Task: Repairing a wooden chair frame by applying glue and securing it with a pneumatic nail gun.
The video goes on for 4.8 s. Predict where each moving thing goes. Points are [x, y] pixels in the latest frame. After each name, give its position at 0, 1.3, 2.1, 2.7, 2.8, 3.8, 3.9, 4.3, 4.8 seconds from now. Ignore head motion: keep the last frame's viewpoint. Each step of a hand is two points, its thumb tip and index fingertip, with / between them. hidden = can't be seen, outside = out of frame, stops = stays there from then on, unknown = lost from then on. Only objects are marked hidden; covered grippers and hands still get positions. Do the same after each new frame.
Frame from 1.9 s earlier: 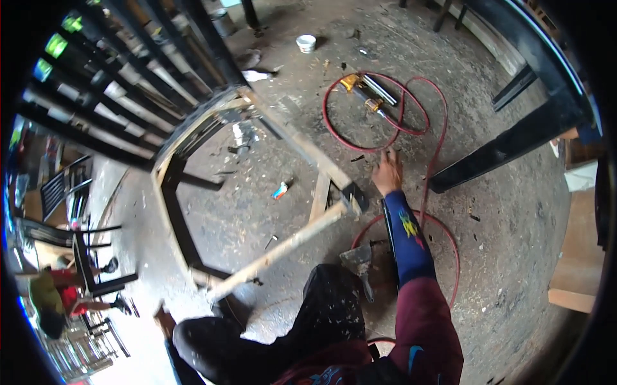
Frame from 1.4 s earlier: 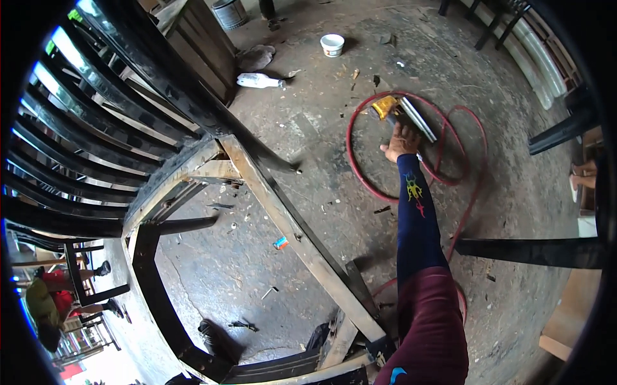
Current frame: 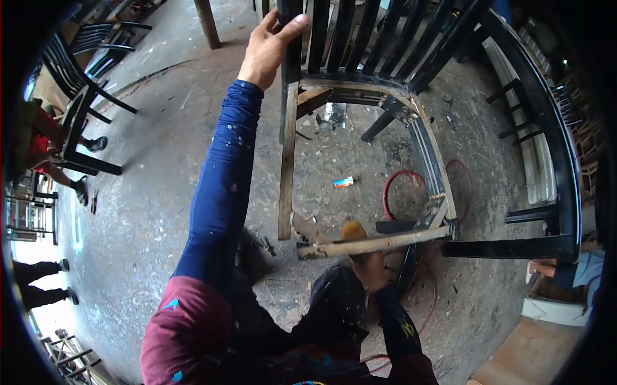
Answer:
black wooden chair frame: [355, 92] [360, 88] [364, 86] [366, 83] [365, 82] [368, 76] [369, 77] [363, 75] [373, 75]
yellow pneumatic nail gun: [355, 234] [359, 123] [360, 126] [364, 125] [366, 126] [368, 116] [369, 116] [365, 118] [336, 207]
left hand: [304, 22]/[295, 9] [311, 17]/[308, 18] [317, 4]/[321, 7] [318, 5]/[318, 6] [318, 5]/[317, 4] [328, 1]/[324, 7] outside/[325, 6] [328, 8]/[320, 10] [196, 324]/[193, 316]
right hand: [348, 256]/[355, 242] [345, 142]/[346, 151] [345, 142]/[347, 152] [348, 142]/[349, 149] [348, 143]/[350, 152] [353, 132]/[353, 140] [353, 131]/[352, 138] [347, 138]/[348, 134] [339, 214]/[343, 207]

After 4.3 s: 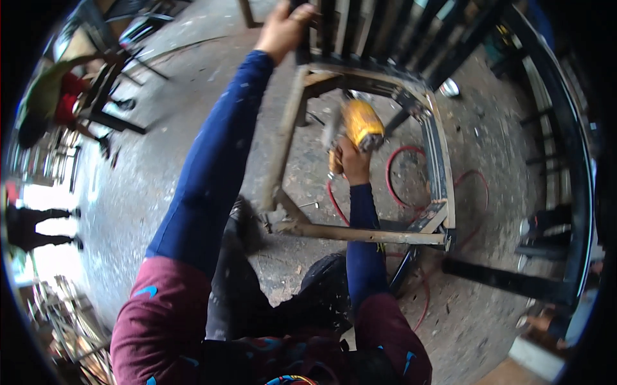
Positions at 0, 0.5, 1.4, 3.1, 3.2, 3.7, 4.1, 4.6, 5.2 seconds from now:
black wooden chair frame: [362, 80] [309, 139] stops
yellow pneumatic nail gun: [359, 125] [320, 217] hidden hidden hidden hidden hidden hidden hidden
left hand: [316, 9]/[312, 10] [174, 289]/[173, 282] outside outside outside outside outside outside outside
right hand: [339, 144]/[340, 140] [326, 216]/[332, 210] [223, 330]/[222, 325] [135, 379]/[138, 371] [136, 382]/[139, 373] outside outside outside outside

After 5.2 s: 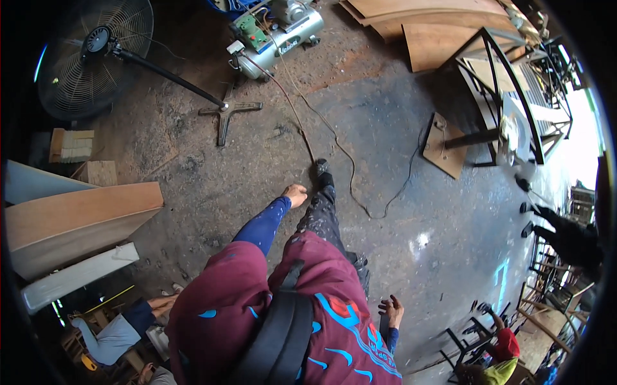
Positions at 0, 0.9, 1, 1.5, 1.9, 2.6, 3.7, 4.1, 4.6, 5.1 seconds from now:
yellow pneumatic nail gun: hidden [344, 333] [344, 333] [344, 333] [344, 333] [344, 333] [338, 354] [345, 372] [343, 357] outside
left hand: [306, 197]/[305, 193] [396, 211]/[395, 206] [413, 219]/[413, 212] [416, 308]/[418, 303] [392, 364]/[392, 361] [378, 355]/[378, 352] outside outside stops
right hand: [388, 301]/[391, 295] [317, 330]/[319, 327] [310, 323]/[311, 321] [297, 304]/[296, 300] [306, 350]/[307, 345] [337, 330]/[336, 330] [337, 346]/[334, 347] [347, 365]/[345, 366] [343, 351]/[340, 351] [316, 378]/[317, 380]

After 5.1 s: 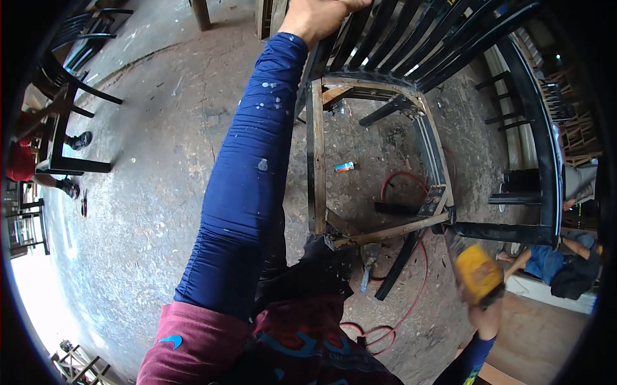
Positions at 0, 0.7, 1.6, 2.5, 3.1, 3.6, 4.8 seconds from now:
black wooden chair frame: [371, 89] [381, 75] [360, 61] [381, 42] [369, 48] [398, 89] [392, 88]
yellow pneumatic nail gun: [477, 272] [382, 93] [390, 110] [380, 113] [377, 120] [474, 266] [354, 190]
left hand: outside outside [363, 10]/[356, 8] [354, 18]/[359, 20] [361, 20]/[362, 5] [348, 19]/[326, 13] [323, 32]/[301, 12]
right hand: [462, 289]/[466, 273] [398, 117]/[399, 88] [399, 133]/[401, 102] [392, 133]/[388, 102] [392, 142]/[386, 100] [464, 264]/[479, 255] [347, 203]/[360, 189]

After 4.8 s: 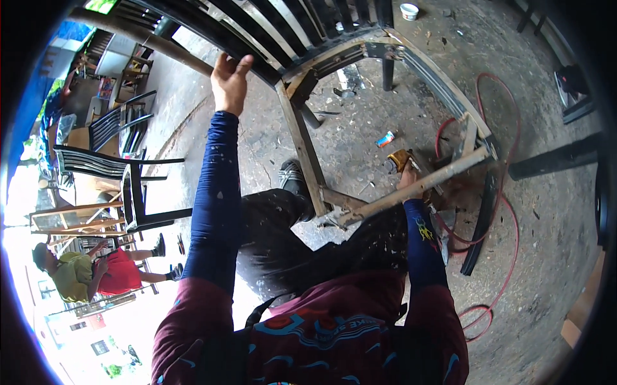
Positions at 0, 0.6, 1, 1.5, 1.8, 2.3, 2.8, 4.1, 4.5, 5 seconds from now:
black wooden chair frame: [335, 53] [331, 59] [308, 55] [295, 53] [342, 60] [322, 42] stops
yellow pneumatic nail gun: [404, 163] [410, 177] stops
black wooden chair leg: [480, 224] [480, 224] [480, 224] [480, 224] [480, 224] [484, 219] [460, 281] [426, 263] [451, 257] [453, 255]
left hand: [248, 54]/[232, 49] [249, 41]/[244, 38] [233, 41]/[227, 36] [287, 92]/[279, 98] [277, 95]/[280, 86] [245, 72]/[242, 71] [428, 222]/[435, 214] [410, 205]/[393, 147] [369, 224]/[352, 210] [369, 228]/[358, 213]
right hand: [402, 179]/[411, 160] [429, 188]/[433, 175] [439, 129]/[433, 128] [407, 127]/[406, 127] [399, 130]/[396, 130] [463, 254]/[480, 253] [427, 308]/[434, 310] [427, 280]/[444, 273] [424, 301]/[445, 295] [422, 309]/[441, 303]

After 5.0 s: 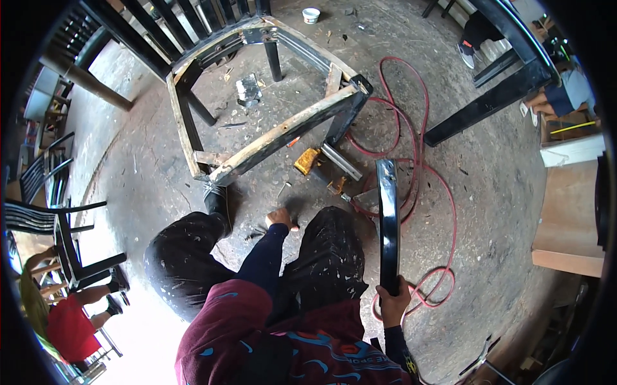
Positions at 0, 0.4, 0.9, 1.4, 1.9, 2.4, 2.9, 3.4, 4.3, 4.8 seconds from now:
black wooden chair frame: [220, 46] [220, 46] [220, 46] [220, 46] [220, 46] [220, 46] [226, 61] [225, 63] [220, 54] [223, 48]
black wooden chair leg: [389, 226] [364, 220] [256, 214] [205, 205] [216, 189] [207, 188] [205, 182] [201, 188] [202, 192] [226, 194]
left hand: [297, 229]/[283, 217] [278, 212]/[277, 205] [273, 237]/[266, 206] [234, 210]/[221, 196] [238, 191]/[212, 177] [240, 194]/[207, 175] [237, 192]/[203, 173] [232, 190]/[196, 177] [234, 183]/[193, 172] [194, 175]/[212, 164]
right hand: [378, 288]/[394, 277] [374, 274]/[378, 265] [306, 239]/[305, 221] [232, 216]/[234, 199] [240, 203]/[242, 195] [259, 175]/[259, 154] [255, 143]/[251, 143] [255, 154]/[255, 154] [254, 148]/[254, 145] [248, 150]/[252, 149]

